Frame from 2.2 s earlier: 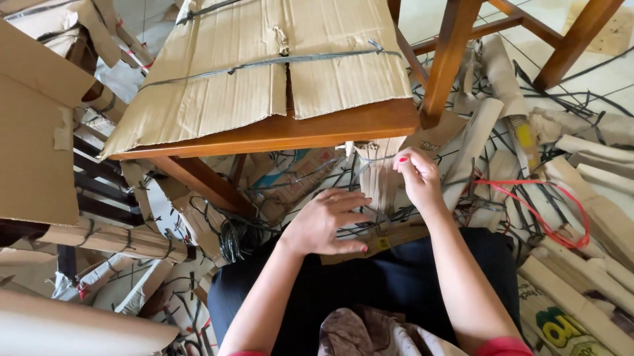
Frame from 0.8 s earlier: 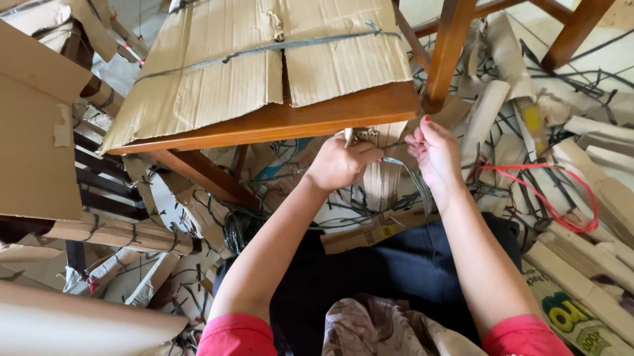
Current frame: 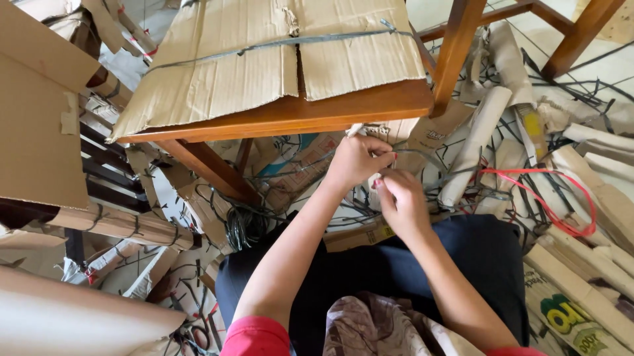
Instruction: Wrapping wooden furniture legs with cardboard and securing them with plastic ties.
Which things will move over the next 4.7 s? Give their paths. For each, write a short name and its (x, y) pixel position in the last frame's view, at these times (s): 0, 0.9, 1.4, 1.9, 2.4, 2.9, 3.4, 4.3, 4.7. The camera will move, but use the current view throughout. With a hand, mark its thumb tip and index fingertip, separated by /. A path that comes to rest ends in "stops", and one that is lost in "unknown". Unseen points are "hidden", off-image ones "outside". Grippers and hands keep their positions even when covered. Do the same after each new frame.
gray plastic string: (398, 153) (393, 157) (386, 157) (386, 159) (383, 150) (386, 173) (378, 175) (369, 176) (372, 177)
left hand: (393, 159)/(394, 152) (384, 153)/(388, 153) (378, 166)/(380, 150) (388, 161)/(382, 160) (359, 147)/(366, 161) (384, 160)/(391, 168) (378, 164)/(387, 175) (365, 168)/(373, 174) (367, 175)/(375, 178)
right hand: (377, 178)/(377, 189) (398, 154)/(393, 161) (393, 155)/(387, 156) (393, 158)/(386, 158) (413, 145)/(423, 149) (384, 188)/(387, 189) (493, 194)/(487, 194) (453, 209)/(460, 205) (458, 214)/(462, 210)

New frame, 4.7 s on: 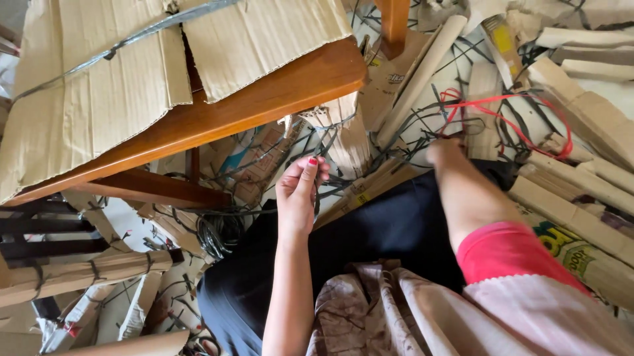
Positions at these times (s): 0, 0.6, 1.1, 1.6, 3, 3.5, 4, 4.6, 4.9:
gray plastic string: (319, 160) (320, 157) (322, 154) (324, 159) (321, 155) (317, 156) (319, 159) (298, 188) (299, 185)
pink utility knife with red cord: (464, 121) (464, 121) (444, 135) (452, 86) (425, 156) (377, 143) (368, 146) (351, 175) (380, 157)
left hand: (312, 160)/(322, 160) (313, 159)/(322, 158) (315, 158)/(324, 157) (321, 162)/(329, 160) (318, 173)/(321, 164) (313, 169)/(327, 173) (316, 167)/(327, 169) (292, 179)/(302, 175) (300, 190)/(293, 168)
right hand: (434, 155)/(438, 149) (453, 131)/(460, 124) (433, 127)/(438, 126) (445, 108)/(442, 109) (446, 170)/(442, 157) (394, 153)/(382, 137) (376, 161)/(375, 155) (360, 182)/(346, 176) (377, 161)/(365, 159)

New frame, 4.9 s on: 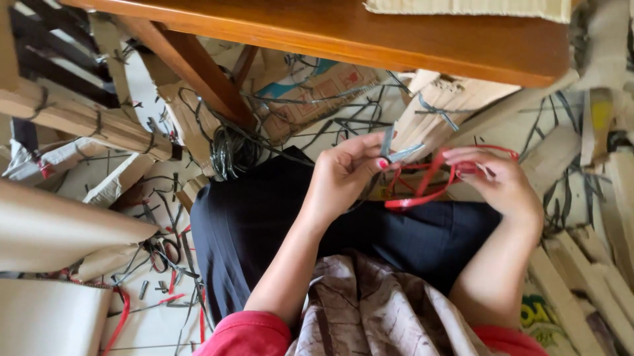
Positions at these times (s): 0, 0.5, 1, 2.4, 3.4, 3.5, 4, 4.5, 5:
gray plastic string: (386, 156) (368, 156) (400, 169) (381, 158) (405, 160) (407, 162) (409, 155) stops
pink utility knife with red cord: (464, 170) (469, 184) stops
left hand: (383, 162)/(391, 135) (363, 162)/(355, 150) (398, 132)/(398, 111) (345, 122)/(357, 134) (402, 142)/(398, 148) (407, 146)/(396, 147) (407, 147)/(410, 152) (412, 166)/(410, 155) (405, 158)/(406, 144)
right hand: (459, 172)/(447, 164) (443, 169)/(434, 154) (480, 127)/(463, 131) (433, 118)/(424, 119) (413, 170)/(413, 175) (411, 170)/(415, 171) (410, 156)/(413, 158) (422, 151)/(413, 157) (417, 156)/(415, 156)

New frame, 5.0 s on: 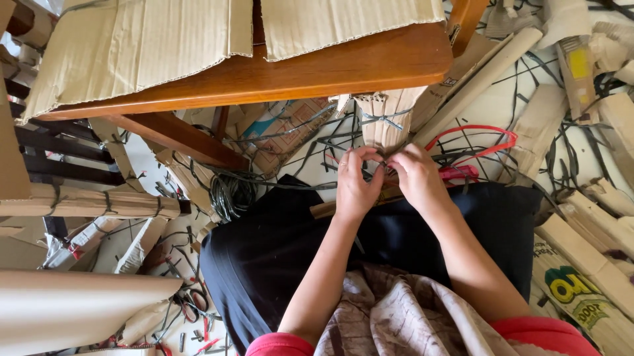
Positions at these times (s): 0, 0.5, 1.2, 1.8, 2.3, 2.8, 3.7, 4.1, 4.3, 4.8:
left hand: (379, 166)/(374, 153) (383, 171)/(378, 158) (370, 164)/(377, 167) (376, 162)/(366, 164) (365, 157)/(361, 159) (386, 156)/(391, 157) (384, 160)/(373, 133) (381, 160)/(368, 132) (382, 161)/(369, 133) (381, 161)/(368, 151)
right hand: (391, 160)/(390, 161) (386, 162)/(386, 161) (394, 165)/(393, 164) (407, 150)/(403, 159) (416, 140)/(411, 153) (396, 161)/(398, 153) (400, 147)/(396, 151) (395, 154)/(393, 149) (393, 154)/(394, 148) (390, 158)/(387, 158)

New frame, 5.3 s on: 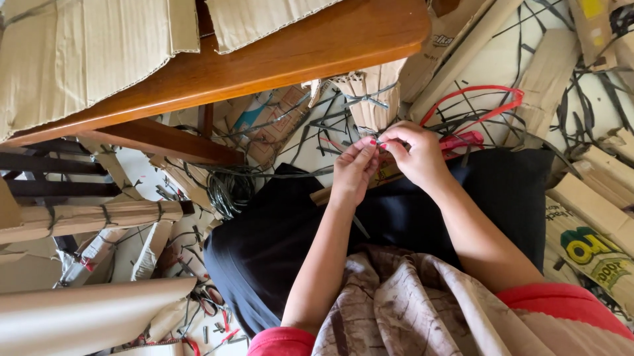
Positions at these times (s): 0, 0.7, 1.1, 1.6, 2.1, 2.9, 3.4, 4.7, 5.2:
pink utility knife with red cord: (459, 140) (459, 140) (459, 140) (459, 140) (435, 150) (448, 128) (421, 155) (389, 154) (393, 155)
left hand: (373, 143)/(373, 140) (366, 140)/(357, 146) (355, 142)/(342, 146) (360, 137)/(357, 136) (373, 137)/(376, 140) (377, 128)/(398, 117) (365, 145)/(370, 159) (361, 153)/(370, 169) (357, 155)/(368, 169)
right hand: (381, 141)/(380, 138) (396, 126)/(415, 135) (414, 132)/(422, 121) (368, 189)/(368, 186) (446, 148)/(448, 148) (449, 130)/(446, 119) (409, 158)/(423, 159) (397, 160)/(386, 155) (398, 165)/(389, 162)

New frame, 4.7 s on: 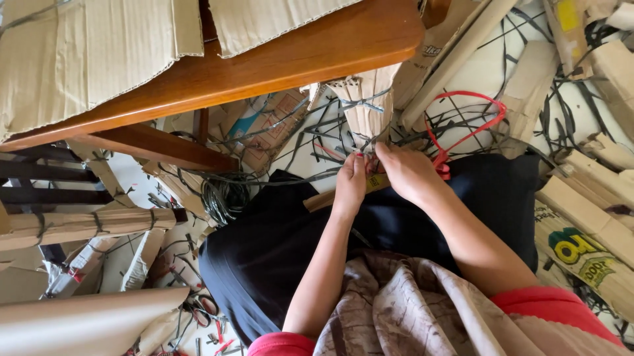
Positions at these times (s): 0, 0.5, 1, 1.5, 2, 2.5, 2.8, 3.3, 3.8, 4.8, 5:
gray plastic string: (365, 149) (364, 149) (352, 152) (358, 150) (362, 148) (361, 148) (367, 147) (367, 147) (372, 145) (386, 137) (388, 137)
pink utility knife with red cord: hidden hidden hidden hidden hidden hidden hidden (496, 130) (486, 146) (519, 103) (521, 104)
left hand: (358, 155)/(366, 171) (353, 158)/(364, 171) (350, 161)/(352, 153) (369, 148)/(365, 144) (366, 150)/(367, 153) (367, 151)/(367, 150) (372, 150)/(367, 146) (369, 149)/(366, 148) (374, 145)/(370, 144) (393, 170)/(397, 161) (417, 162)/(403, 134)
right hand: (393, 161)/(382, 158) (394, 167)/(385, 164) (385, 157)/(386, 149) (374, 144)/(380, 143) (382, 142)/(378, 148) (385, 143)/(381, 149) (380, 145)/(385, 142) (378, 140)/(378, 143) (379, 134)/(382, 133) (487, 77)/(485, 92) (483, 78)/(469, 92)

